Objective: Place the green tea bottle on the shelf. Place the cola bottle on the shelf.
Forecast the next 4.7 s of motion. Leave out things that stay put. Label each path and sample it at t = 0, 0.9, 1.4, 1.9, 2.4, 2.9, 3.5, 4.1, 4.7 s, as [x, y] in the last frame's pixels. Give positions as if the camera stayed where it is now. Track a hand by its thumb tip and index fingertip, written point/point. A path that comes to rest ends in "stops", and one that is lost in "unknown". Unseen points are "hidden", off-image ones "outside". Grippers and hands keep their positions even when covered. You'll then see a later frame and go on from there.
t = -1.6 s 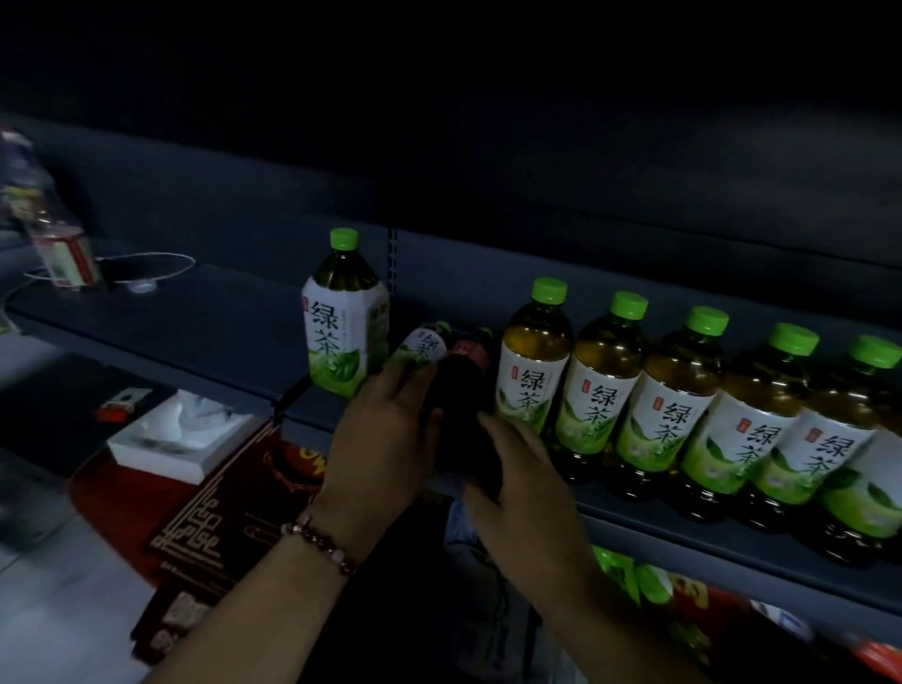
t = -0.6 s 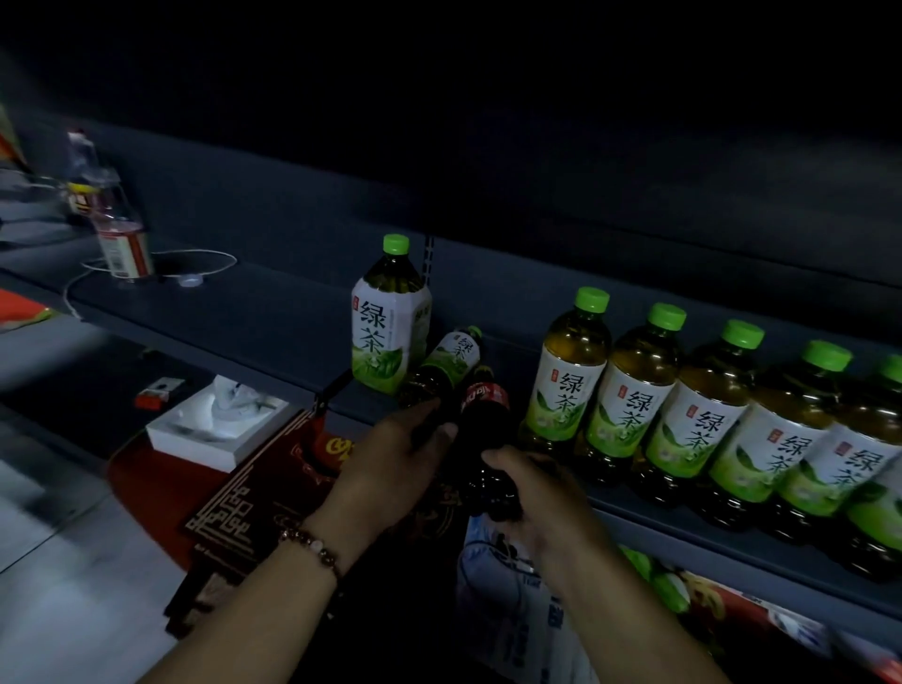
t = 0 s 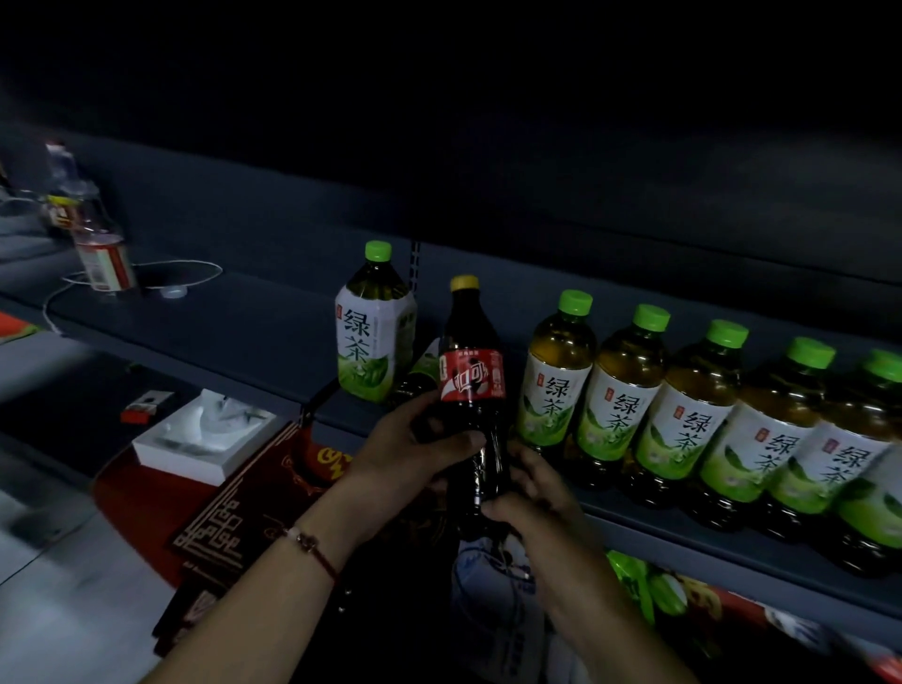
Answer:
yellow-capped cola bottle: [472, 402] [498, 363] [501, 341] stops
small green tea bottle: [423, 371] [423, 371] [423, 371] [428, 376] [406, 396] [405, 376] [433, 357] [449, 310] [449, 310]
left hand: [480, 437]/[473, 400] [493, 402]/[483, 341] [424, 437]/[422, 382] [359, 447]/[356, 396] [346, 447]/[348, 398] [419, 418]/[412, 400] [434, 403]/[429, 342] [398, 498]/[416, 411] unknown
right hand: [487, 503]/[492, 447] [466, 460]/[502, 378] [436, 458]/[447, 391] [389, 394]/[412, 389] [371, 386]/[378, 413] [368, 453]/[400, 443] [391, 447]/[433, 378] [449, 529]/[441, 436] unknown

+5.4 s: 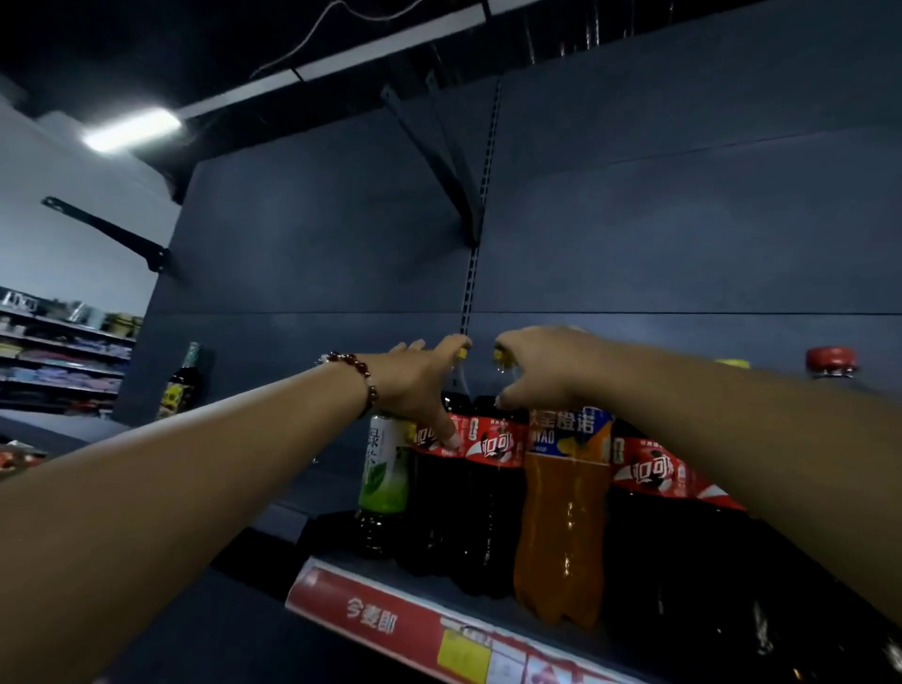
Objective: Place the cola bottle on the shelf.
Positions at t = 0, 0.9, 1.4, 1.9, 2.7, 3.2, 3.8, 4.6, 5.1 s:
small green tea bottle: outside outside outside outside outside outside outside [406, 458] [430, 470]
yellow-capped cola bottle: [440, 472] [399, 629] outside outside outside outside outside stops
left hand: [458, 450]/[471, 342] [400, 674]/[345, 459] outside outside outside outside outside [432, 458]/[401, 376] [459, 468]/[424, 398]
right hand: [490, 394]/[493, 357] outside outside outside outside outside outside [376, 552]/[417, 508] [434, 518]/[438, 475]

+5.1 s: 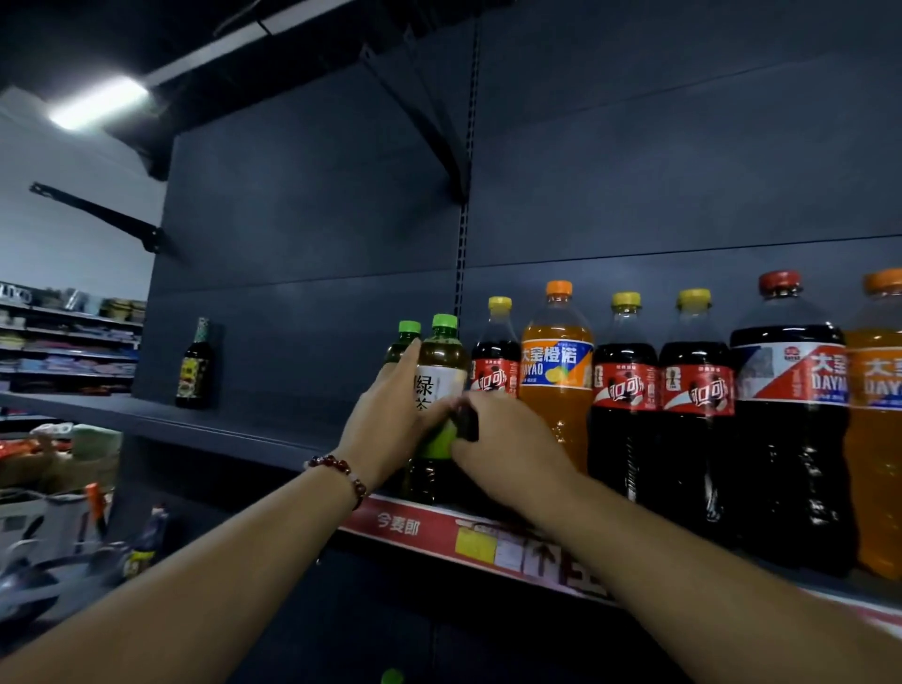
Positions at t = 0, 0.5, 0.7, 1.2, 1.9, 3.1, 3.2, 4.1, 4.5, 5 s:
yellow-capped cola bottle: [495, 374] [495, 374] [494, 408] [491, 401] [513, 440] outside outside outside outside outside
left hand: [462, 399]/[428, 344] [444, 452]/[409, 369] [444, 451]/[412, 373] [442, 452]/[412, 386] [565, 496]/[514, 414] outside outside outside outside outside
right hand: [445, 438]/[445, 406] [463, 333]/[471, 293] [463, 339]/[483, 308] [456, 318]/[472, 303] [523, 359]/[523, 295] outside outside outside outside outside

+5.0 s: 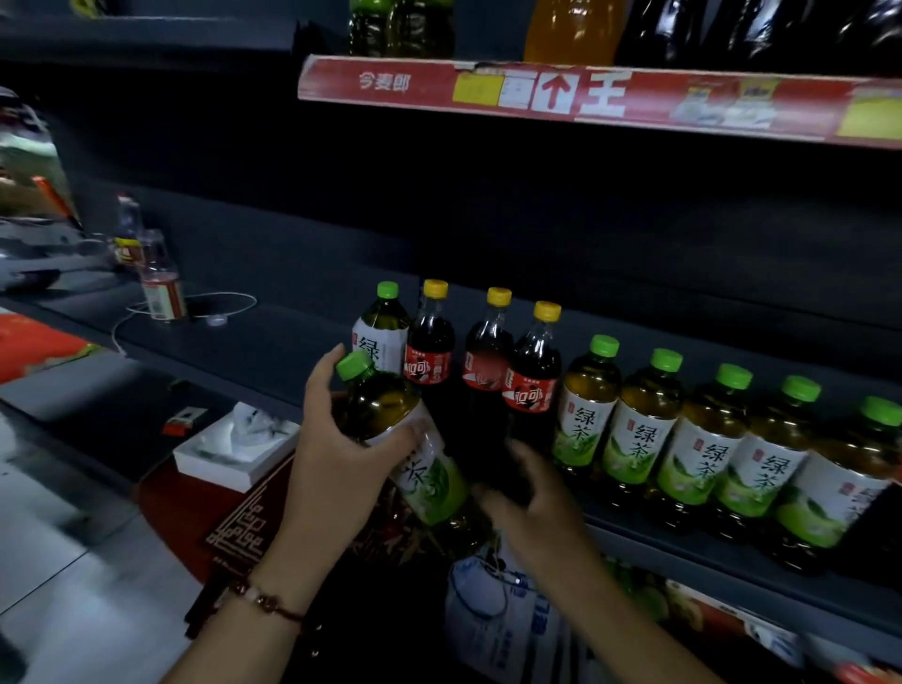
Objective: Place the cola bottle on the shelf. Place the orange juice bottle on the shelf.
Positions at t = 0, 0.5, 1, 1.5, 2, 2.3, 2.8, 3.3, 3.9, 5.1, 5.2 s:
small green tea bottle: [411, 454] hidden hidden outside hidden hidden hidden hidden hidden hidden hidden
orange drink bottle: [575, 31] [575, 31] [575, 31] outside outside outside outside outside outside outside outside
small green tea bottle: hidden hidden hidden hidden hidden hidden hidden outside outside [891, 586] [867, 572]
left hand: [426, 424]/[356, 342] [513, 35]/outside outside outside outside outside unknown
right hand: [467, 481]/[495, 433] [468, 248]/[499, 177] outside outside outside outside outside outside outside outside outside

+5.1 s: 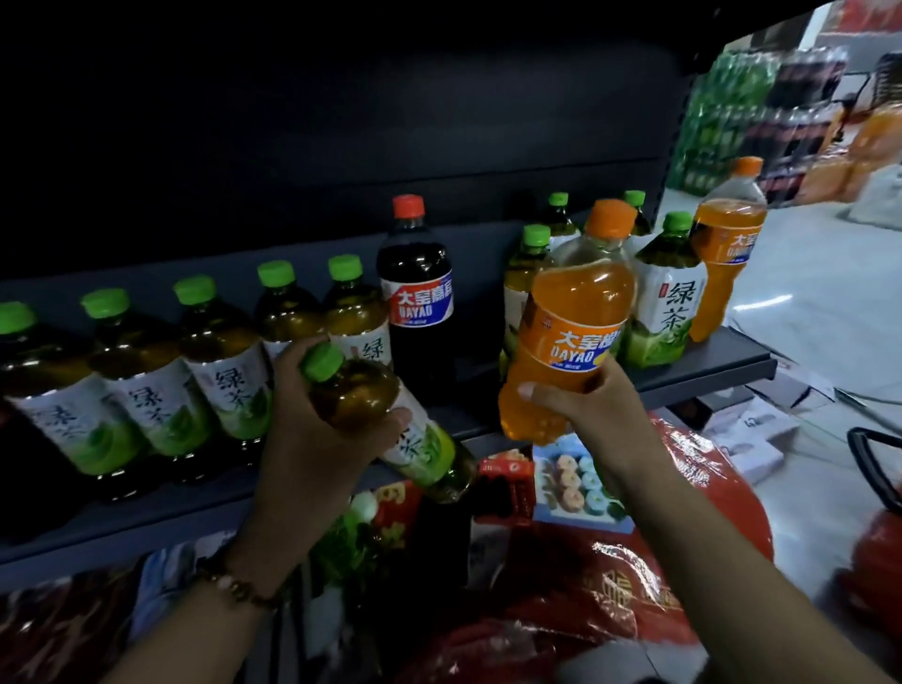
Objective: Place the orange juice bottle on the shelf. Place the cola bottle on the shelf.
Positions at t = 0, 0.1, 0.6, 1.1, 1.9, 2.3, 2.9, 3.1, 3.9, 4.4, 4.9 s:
orange drink bottle: [571, 327] [538, 316] [496, 306] [497, 320] stops
small green tea bottle: [392, 423] [377, 421] [363, 424] [304, 383] hidden outside outside stops
yellow-capped cola bottle: hidden hidden hidden hidden hidden hidden hidden hidden hidden outside [152, 452]
left hand: [407, 416]/[342, 337] [387, 410]/[315, 335] [357, 406]/[286, 336] [262, 353]/[118, 227] unknown
right hand: [520, 393]/[546, 349] [492, 379]/[515, 337] [467, 349]/[510, 321] [299, 507]/[310, 419] unknown

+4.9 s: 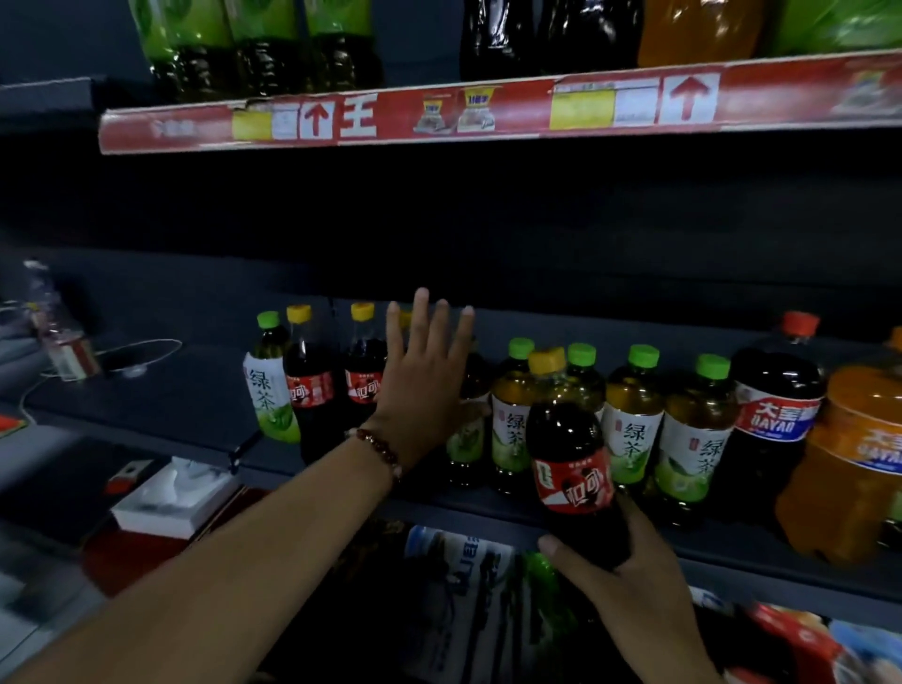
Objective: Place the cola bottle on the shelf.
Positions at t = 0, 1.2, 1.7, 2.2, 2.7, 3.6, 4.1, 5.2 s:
yellow-capped cola bottle: [574, 479] [472, 443] [459, 401] [447, 401] [447, 401] hidden hidden hidden
small green tea bottle: [468, 423] [335, 498] [323, 491] [355, 468] outside outside outside outside
yellow-capped cola bottle: [496, 38] [496, 38] [496, 38] [496, 38] [496, 38] [496, 38] outside [511, 218]
left hand: [491, 396]/[464, 301] [350, 476]/[295, 406] [340, 472]/[283, 404] [348, 440]/[294, 355] outside outside outside [513, 29]/[477, 59]
right hand: [535, 538]/[574, 477] [441, 495]/[462, 458] [435, 446]/[465, 419] [357, 556]/[378, 489] [378, 232]/[395, 143] outside outside [574, 291]/[588, 111]

